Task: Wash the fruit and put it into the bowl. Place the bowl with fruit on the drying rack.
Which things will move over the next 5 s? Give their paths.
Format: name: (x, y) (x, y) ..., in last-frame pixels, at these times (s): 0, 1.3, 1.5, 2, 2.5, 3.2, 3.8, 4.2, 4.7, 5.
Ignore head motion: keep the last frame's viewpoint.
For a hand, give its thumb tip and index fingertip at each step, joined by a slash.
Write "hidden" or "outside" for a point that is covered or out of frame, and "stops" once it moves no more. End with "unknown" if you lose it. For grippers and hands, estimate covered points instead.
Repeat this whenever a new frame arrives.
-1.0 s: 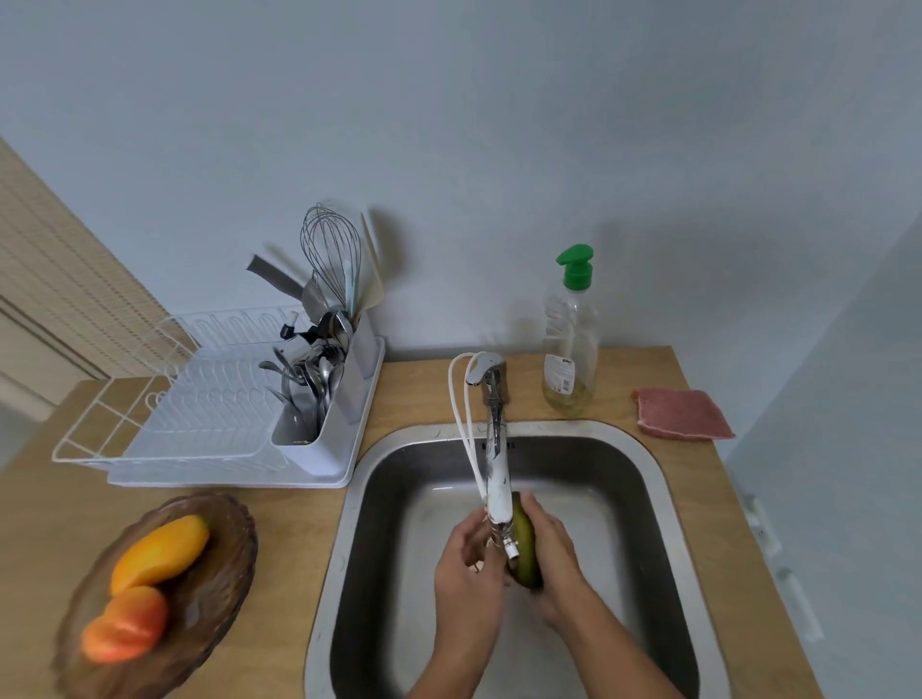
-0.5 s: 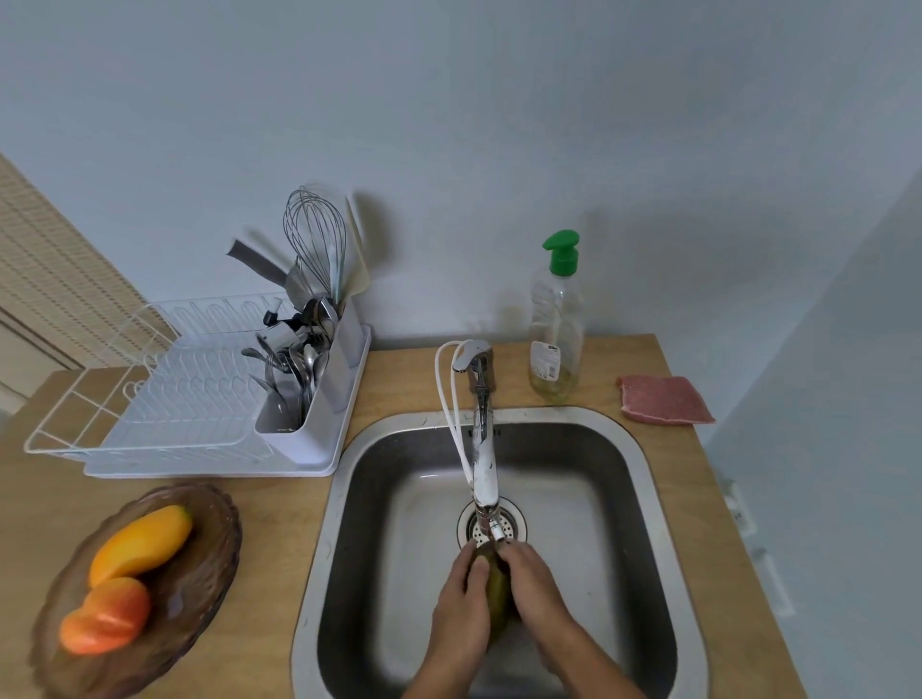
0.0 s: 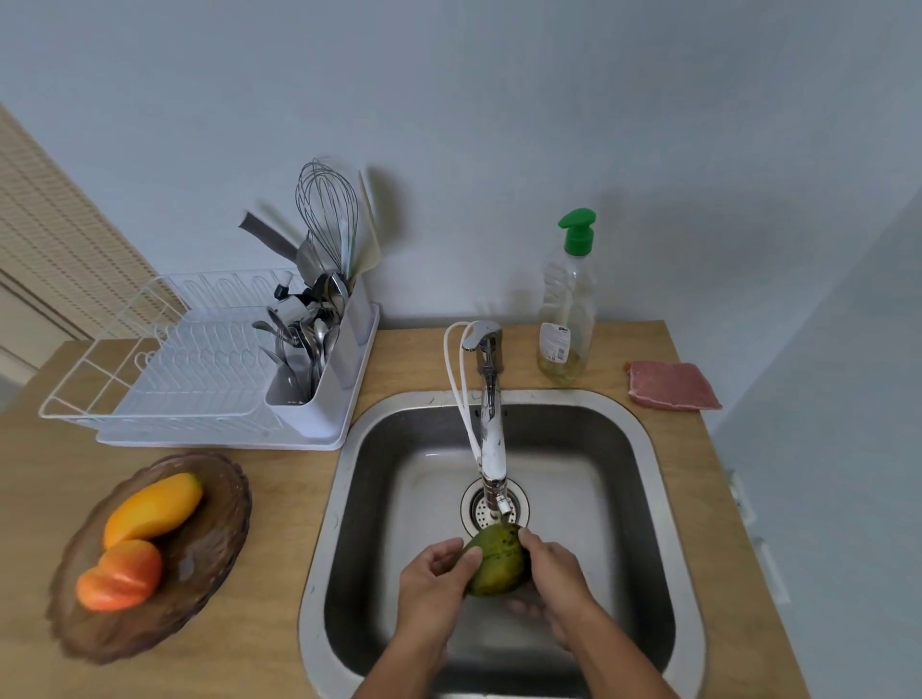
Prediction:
green mango: (496, 559) (193, 545) (196, 544) (184, 557) (195, 549) stops
brown glass bowl: (151, 556) (151, 556) (151, 556) (151, 556) (151, 556) (151, 556) (151, 556) (151, 556) (164, 554) (173, 550)
left hand: (480, 557)/(466, 549) (181, 593)/(137, 556) (182, 583)/(142, 552) (183, 575)/(158, 550) (376, 506)/(382, 473) (418, 484)/(419, 462) (421, 547)/(419, 525) (259, 571)/(258, 548) (31, 594)/(37, 592) (55, 577)/(63, 576)
right hand: (521, 531)/(510, 552) (169, 495)/(193, 498) (174, 496)/(199, 497) (166, 508)/(188, 491) (430, 514)/(435, 504) (489, 344)/(468, 338) (553, 476)/(547, 461) (365, 516)/(351, 513) (215, 514)/(227, 489) (220, 510)/(224, 469)

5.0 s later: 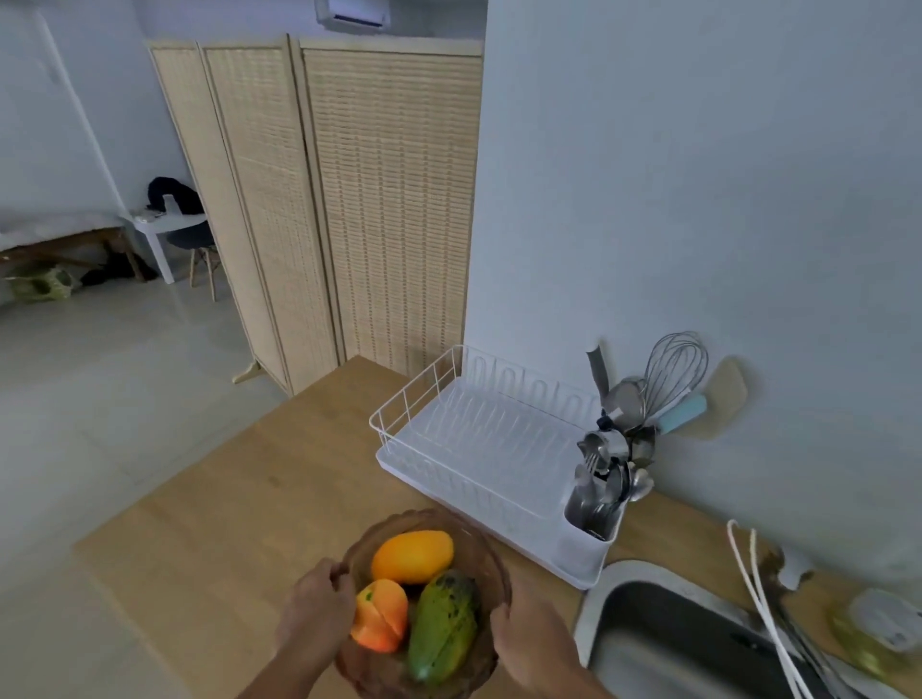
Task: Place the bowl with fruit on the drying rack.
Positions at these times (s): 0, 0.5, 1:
green mango: (442, 625) (371, 538) (494, 417)
brown glass bowl: (421, 605) (355, 527) (470, 406)
yellow mango: (412, 555) (352, 469) (463, 372)
orange-red peach: (379, 614) (306, 525) (436, 403)
left hand: (347, 577)/(352, 580) (276, 479)/(284, 486) (403, 372)/(411, 384)
right hand: (502, 604)/(498, 557) (438, 507)/(434, 498) (537, 412)/(540, 407)

